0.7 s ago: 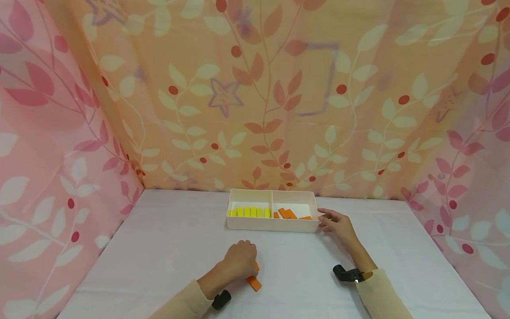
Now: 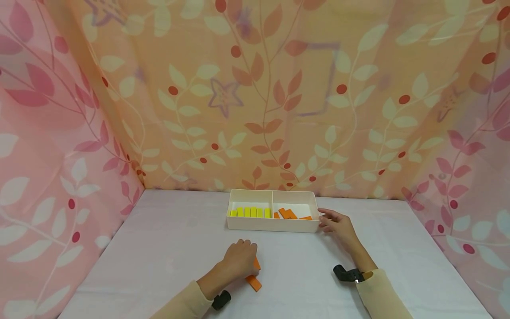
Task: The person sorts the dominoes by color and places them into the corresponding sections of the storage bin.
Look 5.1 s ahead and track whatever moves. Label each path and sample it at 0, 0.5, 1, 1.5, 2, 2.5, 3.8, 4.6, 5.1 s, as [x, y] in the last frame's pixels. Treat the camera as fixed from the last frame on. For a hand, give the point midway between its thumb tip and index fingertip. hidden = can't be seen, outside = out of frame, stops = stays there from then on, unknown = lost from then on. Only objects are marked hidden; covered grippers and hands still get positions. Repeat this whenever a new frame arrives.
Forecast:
orange domino: [257, 263] [256, 264] [257, 264] [257, 261] [260, 250] [266, 238] [279, 215] [290, 208] [295, 206]
left hand: [253, 266] [253, 267] [253, 268] [254, 265] [260, 254] [266, 242] [281, 217] [291, 210] [297, 209]

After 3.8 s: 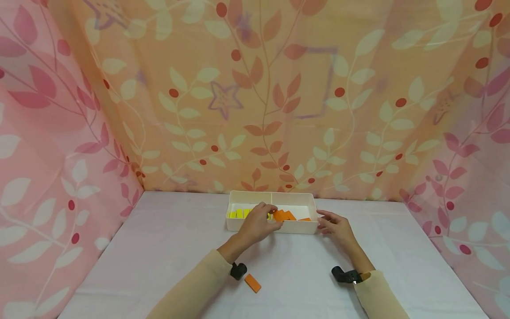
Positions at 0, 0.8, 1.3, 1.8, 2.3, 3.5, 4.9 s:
orange domino: [278, 216] [289, 209] [294, 207] [295, 206] [298, 212] stops
left hand: [280, 218] [290, 211] [296, 210] [296, 210] [297, 217] [295, 206] [268, 252]

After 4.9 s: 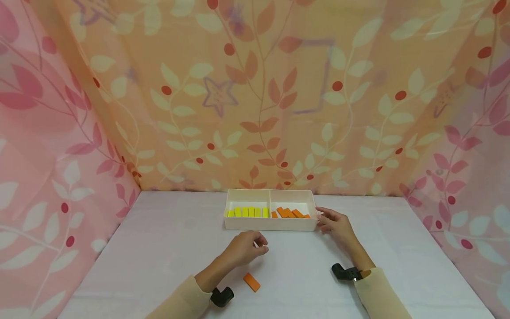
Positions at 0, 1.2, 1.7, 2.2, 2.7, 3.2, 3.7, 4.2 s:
left hand: [266, 251] [252, 285] [253, 286] [250, 286] [249, 288] [251, 286] stops

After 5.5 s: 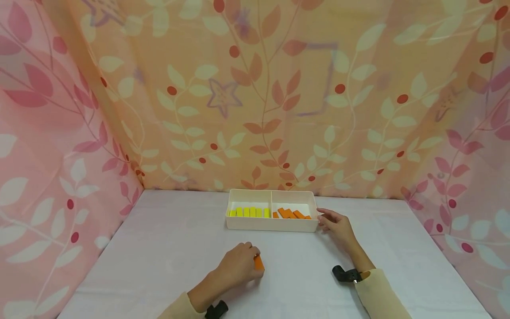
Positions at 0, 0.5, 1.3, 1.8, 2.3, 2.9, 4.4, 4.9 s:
orange domino: [259, 263] [255, 245] [260, 225] [263, 219] [272, 215] [278, 211] [288, 198] [296, 206]
left hand: [258, 267] [257, 250] [261, 228] [266, 221] [273, 217] [280, 213] [289, 202] [294, 206]

